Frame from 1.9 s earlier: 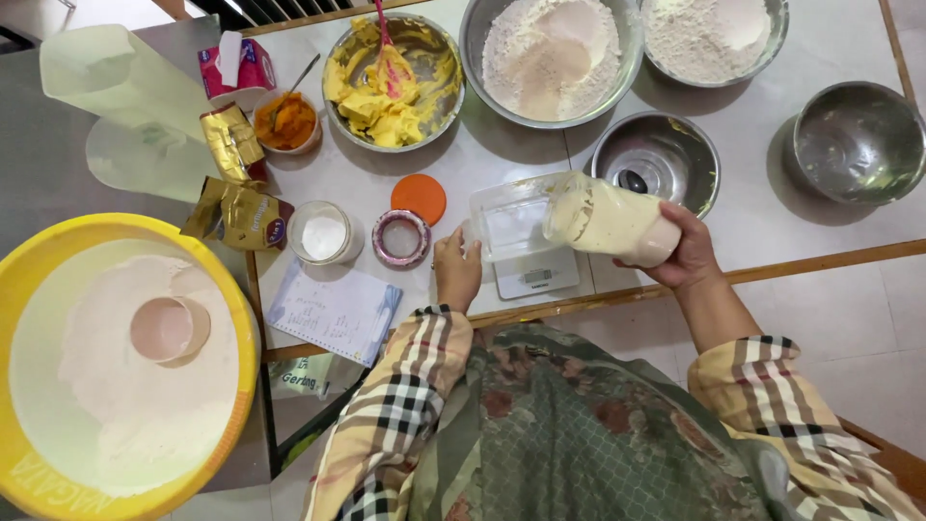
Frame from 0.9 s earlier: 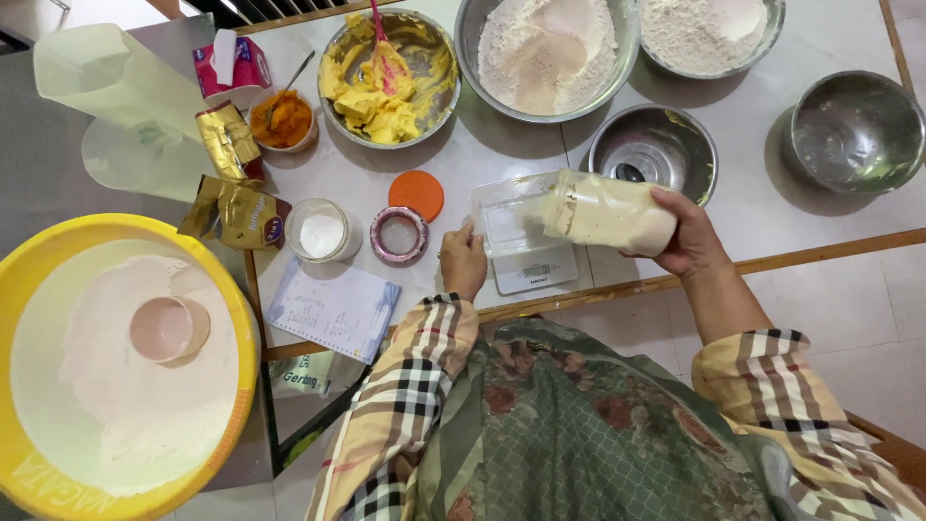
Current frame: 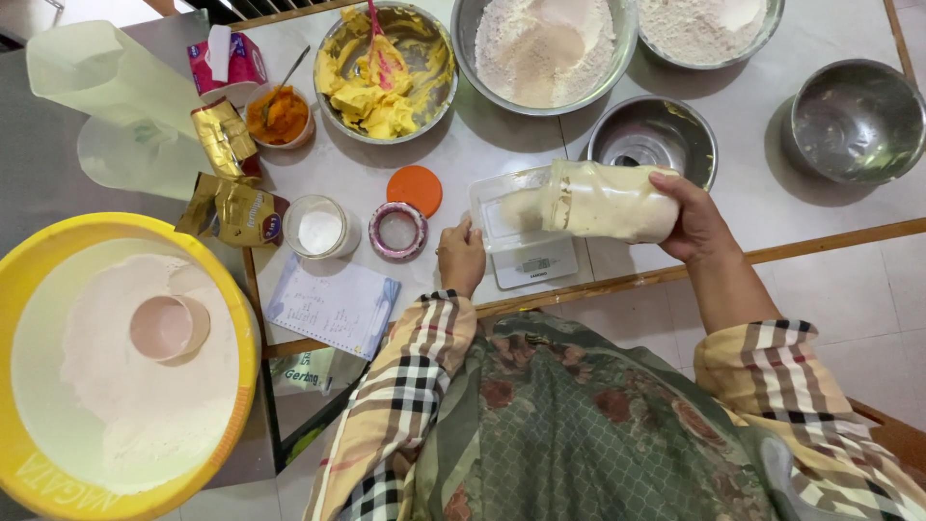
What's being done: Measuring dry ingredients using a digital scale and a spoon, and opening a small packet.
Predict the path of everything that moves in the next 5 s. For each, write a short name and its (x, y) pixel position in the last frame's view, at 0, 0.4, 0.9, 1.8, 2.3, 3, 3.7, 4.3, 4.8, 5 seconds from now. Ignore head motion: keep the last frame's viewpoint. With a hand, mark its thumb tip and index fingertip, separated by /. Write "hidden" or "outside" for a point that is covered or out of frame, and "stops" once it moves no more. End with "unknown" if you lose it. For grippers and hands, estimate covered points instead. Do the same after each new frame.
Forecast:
tall clear jar of cream-colored powder: (611, 201) (615, 201) (610, 204) (608, 204) (613, 200) (503, 253) (455, 285) (456, 277) stops
metal spoon: (627, 161) (627, 161) (627, 161) (627, 161) (627, 161) (627, 161) (637, 174) (546, 192) (532, 203) (526, 214)
left hand: (477, 233)/(469, 221) (470, 235)/(463, 224) (463, 238)/(458, 226) (466, 238)/(461, 227) (511, 241)/(480, 202) (532, 295)/(472, 211) (479, 315)/(423, 264) (476, 304)/(423, 259) stops
right hand: (647, 175)/(640, 166) (658, 176)/(635, 173) (650, 178)/(631, 174) (648, 179)/(631, 171) (657, 200)/(614, 190) (544, 229)/(546, 224) (631, 186)/(660, 194) (562, 221)/(559, 217) (551, 210)/(545, 210) (542, 213)/(538, 217)

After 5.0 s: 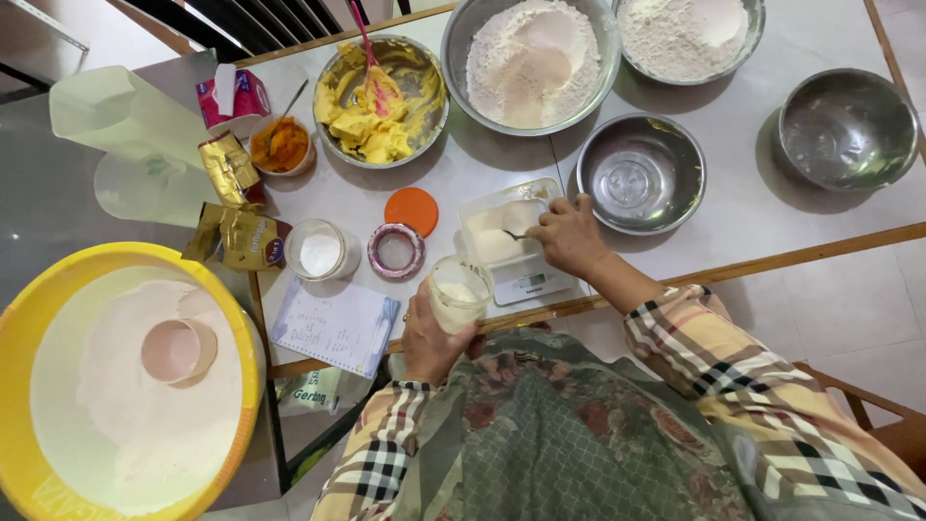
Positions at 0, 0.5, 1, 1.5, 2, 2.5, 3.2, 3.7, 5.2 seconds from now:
tall clear jar of cream-colored powder: (457, 295) (459, 287) (466, 270) (461, 277) (457, 282) (460, 281) (466, 276) (462, 282) (461, 289)
metal spoon: (518, 236) (523, 224) (505, 226) (533, 202) (510, 241) (535, 218) (490, 245) (543, 220) (537, 209)
left hand: (475, 324)/(427, 278) (478, 316)/(427, 269) (483, 302)/(433, 249) (481, 306)/(430, 257) (476, 311)/(426, 264) (478, 312)/(427, 265) (483, 306)/(433, 260) (482, 315)/(430, 265) (477, 320)/(427, 273)
right hand: (538, 233)/(534, 237) (552, 221)/(548, 223) (539, 220)/(541, 224) (573, 211)/(566, 212) (539, 242)/(537, 241) (569, 219)/(567, 217) (532, 244)/(529, 245) (576, 220)/(575, 227) (566, 214)/(564, 216)

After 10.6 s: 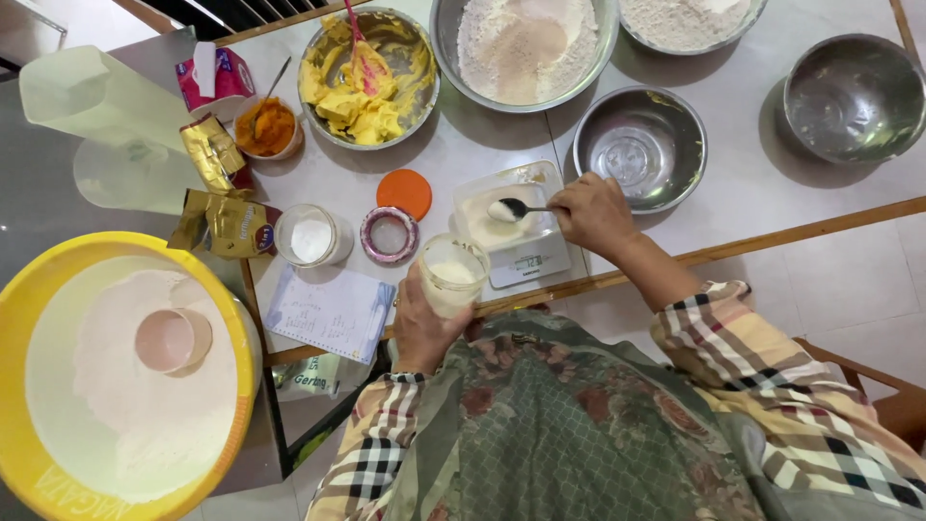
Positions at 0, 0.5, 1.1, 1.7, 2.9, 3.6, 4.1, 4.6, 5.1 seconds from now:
tall clear jar of cream-colored powder: (451, 275) (454, 274) (455, 275) (451, 275) (452, 273) (435, 270) (310, 159) (284, 141) (294, 157)
metal spoon: (527, 210) (526, 205) (529, 204) (537, 209) (535, 203) (461, 238) (521, 193) (536, 206) (523, 202)
left hand: (470, 305)/(416, 260) (473, 303)/(420, 258) (474, 305)/(420, 259) (470, 305)/(416, 260) (470, 303)/(417, 257) (463, 292)/(395, 257) (357, 161)/(267, 172) (325, 146)/(245, 157) (343, 174)/(267, 183)
right hand: (555, 209)/(553, 208) (558, 204)/(556, 204) (560, 203)/(559, 204) (567, 208)/(565, 209) (566, 202)/(563, 202) (520, 257)/(498, 248) (556, 211)/(547, 205) (570, 222)/(559, 214) (558, 219)/(549, 212)

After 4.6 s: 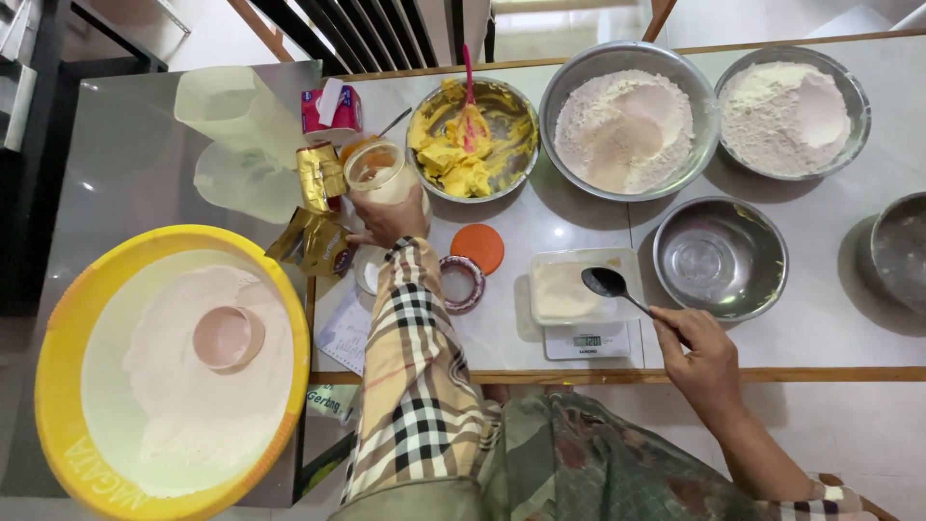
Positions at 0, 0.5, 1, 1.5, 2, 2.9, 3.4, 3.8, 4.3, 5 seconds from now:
tall clear jar of cream-colored powder: (385, 179) (392, 196) stops
metal spoon: (625, 295) (611, 288) (592, 278) (509, 300) (527, 337) (602, 301) (632, 297) (631, 302) (643, 291) (636, 297)
small clear jar of white powder: (370, 271) (370, 271) (385, 266) (457, 296) (512, 324) (503, 329) (503, 337) (504, 339) (506, 341) (510, 345)
left hand: (420, 191)/(349, 187) (433, 220)/(362, 213) (420, 267)/(345, 255) (490, 321)/(424, 266) (532, 353)/(497, 293) (531, 358)/(478, 290) (534, 367)/(478, 295) (535, 368)/(483, 297) (536, 372)/(485, 301) (539, 375)/(492, 303)
right hand: (657, 318)/(648, 309) (643, 312)/(636, 303) (625, 299)/(617, 290) (550, 315)/(540, 313) (555, 350)/(554, 351) (641, 315)/(635, 305) (662, 309)/(657, 302) (667, 311)/(664, 317) (678, 308)/(672, 310) (668, 305)/(665, 310)

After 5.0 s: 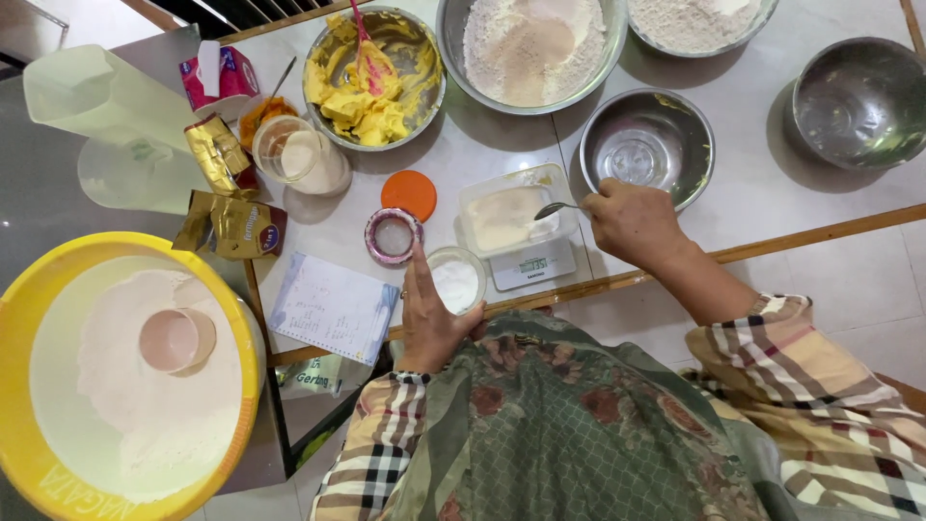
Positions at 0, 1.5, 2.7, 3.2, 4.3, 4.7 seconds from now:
metal spoon: (563, 205) (569, 205) (479, 273) (548, 195) (552, 204) (562, 192)
right hand: (594, 207)/(593, 213) (604, 190)/(592, 191) (515, 276)/(511, 280) (568, 177)/(573, 188) (562, 181)/(563, 181) (588, 175)/(582, 176)

